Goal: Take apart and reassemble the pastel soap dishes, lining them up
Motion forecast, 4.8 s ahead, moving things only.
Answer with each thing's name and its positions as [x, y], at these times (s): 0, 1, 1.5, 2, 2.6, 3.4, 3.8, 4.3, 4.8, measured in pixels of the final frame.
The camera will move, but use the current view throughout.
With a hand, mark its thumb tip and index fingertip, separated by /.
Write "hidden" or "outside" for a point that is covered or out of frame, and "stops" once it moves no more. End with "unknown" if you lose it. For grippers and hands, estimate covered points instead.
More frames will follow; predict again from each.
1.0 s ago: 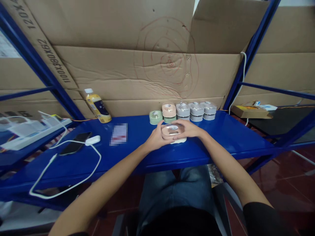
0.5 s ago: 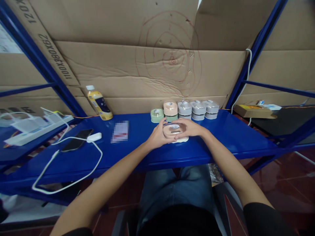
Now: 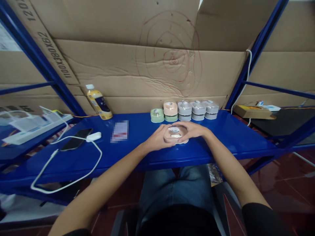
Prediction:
pink soap dish: [175, 134] [157, 107] [157, 107] [154, 109] [137, 110] stops
pink soap dish: [170, 108] [170, 108] [170, 108] [167, 108] [151, 108] stops
green soap dish: [157, 115] [157, 115] [157, 115] [158, 119] [139, 120] stops
green soap dish: [171, 118] [171, 118] [171, 118] [168, 118] [152, 119] stops
gray soap dish: [212, 106] [212, 106] [210, 106] [209, 107] [192, 107] [186, 106] [171, 131] stops
gray soap dish: [211, 116] [211, 116] [209, 116] [208, 116] [192, 117] [193, 114] stops
gray soap dish: [198, 107] [198, 107] [198, 107] [195, 107] [179, 108] stops
gray soap dish: [198, 117] [198, 117] [198, 117] [195, 117] [179, 118] stops
gray soap dish: [185, 108] [185, 108] [185, 108] [181, 108] [165, 108] stops
gray soap dish: [185, 117] [185, 117] [185, 117] [181, 117] [166, 118] stops
clear soap dish lid: hidden hidden hidden hidden hidden hidden [171, 129] [172, 130] [193, 112]
left hand: [174, 145]/[173, 126] [163, 109]/[152, 107] [162, 108]/[155, 104] [154, 107]/[152, 105] [135, 107]/[134, 106] [165, 120]/[158, 129] [169, 140]/[167, 124] [173, 142]/[168, 121] [170, 136]/[172, 132]

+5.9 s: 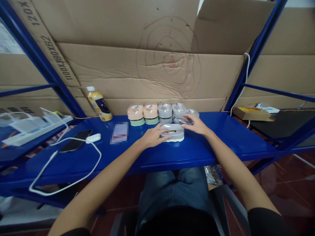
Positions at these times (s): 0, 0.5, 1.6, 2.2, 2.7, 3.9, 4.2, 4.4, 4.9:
gray soap dish: [172, 132] [170, 133] [210, 116] [203, 115] stops
gray soap dish: [194, 114] [194, 114] [194, 114] [190, 116] [195, 130] [169, 132] [171, 134] stops
clear soap dish lid: [184, 119] [171, 131] hidden hidden hidden hidden hidden hidden hidden
clear soap dish lid: hidden hidden hidden hidden [196, 127] [184, 115] [173, 131] [172, 132] [172, 134]
left hand: [170, 137]/[170, 133] [173, 141]/[166, 122] [171, 138]/[168, 128] [170, 138]/[168, 130] [171, 141]/[168, 128] [170, 140]/[170, 132] [173, 146]/[167, 121] stops
right hand: [181, 126]/[180, 117] [171, 143]/[168, 125] [211, 113]/[216, 112] [189, 122]/[190, 113] [189, 132]/[196, 122] [183, 124]/[184, 111] [176, 143]/[167, 124] [173, 146]/[165, 127] [172, 145]/[168, 127]

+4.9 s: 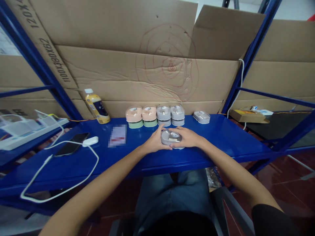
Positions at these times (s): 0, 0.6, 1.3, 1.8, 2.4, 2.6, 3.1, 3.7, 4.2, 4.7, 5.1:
gray soap dish: [171, 138] [183, 139] [187, 127] [189, 118] stops
gray soap dish: [177, 112] [177, 112] [177, 112] [182, 109] [173, 138] [170, 138] [170, 126] [172, 135] [170, 137] [188, 118] [201, 110]
clear soap dish lid: hidden hidden hidden hidden [173, 136] [170, 136] [189, 116] [176, 130] [171, 134] hidden hidden
left hand: [172, 150]/[166, 123] [172, 145]/[165, 124] [169, 141]/[167, 127] [169, 139]/[165, 125] [169, 149]/[169, 129] [168, 148]/[168, 126] [165, 132]/[166, 129] [169, 142]/[168, 127] [170, 146]/[166, 125] [168, 140]/[164, 125] [168, 139]/[164, 126]
right hand: [171, 148]/[167, 129] [189, 150]/[185, 131] [179, 115]/[186, 109] [182, 111]/[189, 106] [182, 151]/[173, 128] [173, 149]/[166, 128] [187, 117]/[186, 113] [179, 140]/[173, 123] [174, 147]/[166, 129] [189, 124]/[191, 112] [198, 112]/[208, 107]

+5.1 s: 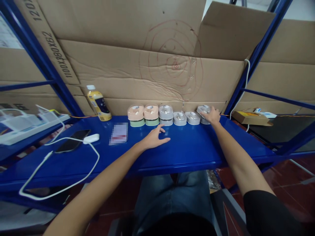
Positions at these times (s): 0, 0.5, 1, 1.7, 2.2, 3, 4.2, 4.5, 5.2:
gray soap dish: [180, 119] [179, 119] [176, 135] [162, 119] [175, 136] [180, 137] [180, 121] [180, 118] [180, 118]
gray soap dish: [166, 112] [166, 112] [166, 112] [166, 112] [166, 112] [166, 112] [169, 108] [176, 133] [172, 135]
clear soap dish lid: hidden hidden [175, 132] [191, 118] [176, 133] [180, 134] hidden hidden hidden
clear soap dish lid: hidden hidden hidden hidden hidden hidden hidden [176, 131] [186, 121]
left hand: [170, 139]/[165, 126] [170, 140]/[166, 127] [171, 146]/[166, 122] [156, 120]/[160, 124] [172, 147]/[168, 123] [167, 137]/[165, 124] [165, 132]/[163, 123] [167, 136]/[163, 121] [169, 143]/[170, 128]
right hand: [200, 113]/[211, 108] [176, 129]/[177, 117] [175, 142]/[172, 123] [188, 119]/[189, 112] [182, 145]/[172, 125] [183, 154]/[178, 129] [166, 112]/[173, 104] [181, 140]/[174, 125] [182, 126]/[180, 118]

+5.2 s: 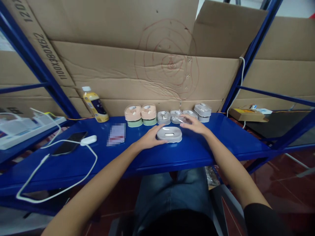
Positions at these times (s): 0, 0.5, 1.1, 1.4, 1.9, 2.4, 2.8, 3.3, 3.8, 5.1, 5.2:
gray soap dish: [169, 134] [159, 115] [170, 133] [170, 135] [188, 108] [187, 109] [190, 110] stops
gray soap dish: [163, 117] [163, 117] [163, 117] [163, 117] [163, 117] [163, 117] [161, 118] [166, 131] [167, 139] [167, 136] [169, 134]
clear soap dish lid: [183, 120] [190, 115] [170, 131] [170, 132] hidden hidden hidden hidden hidden hidden hidden
clear soap dish lid: hidden hidden hidden hidden hidden hidden hidden [166, 128] [178, 117] [174, 126] [172, 129]
left hand: [167, 142]/[168, 127] [155, 122]/[156, 120] [169, 144]/[164, 123] [169, 144]/[165, 125] [164, 132]/[162, 122] [163, 131]/[161, 124] [161, 129]/[160, 123] [165, 136]/[160, 119] [167, 150]/[168, 135] [170, 144]/[166, 126] [170, 145]/[164, 123]
right hand: [179, 125]/[178, 117] [192, 111]/[188, 111] [172, 141]/[166, 126] [172, 143]/[166, 127] [185, 115]/[191, 104] [184, 110]/[191, 104] [162, 128]/[162, 115] [163, 138]/[165, 124] [179, 121]/[179, 112] [176, 137]/[169, 120] [176, 139]/[168, 122]

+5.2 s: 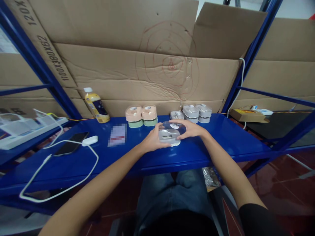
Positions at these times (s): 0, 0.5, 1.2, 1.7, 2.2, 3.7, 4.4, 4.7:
pink soap dish: [149, 113] [149, 113] [149, 113] [149, 113] [149, 113] [149, 113] [150, 109] [163, 120]
gray soap dish: [169, 135] [171, 137] [171, 138] [168, 132] [168, 131] [163, 119] [162, 122] hidden
clear soap dish lid: [172, 129] [171, 134] [171, 136] [168, 130] [168, 128] hidden hidden hidden
left hand: [171, 146]/[165, 123] [172, 148]/[166, 120] [172, 150]/[174, 126] [163, 138]/[162, 126] [166, 139]/[161, 123] [151, 122]/[150, 121] [139, 119]/[138, 115] [156, 123]/[150, 115]
right hand: [176, 140]/[168, 122] [174, 145]/[163, 129] [172, 147]/[165, 133] [171, 145]/[166, 123] [167, 137]/[168, 122] [163, 125]/[166, 116] [149, 112]/[155, 105] [168, 125]/[164, 115]

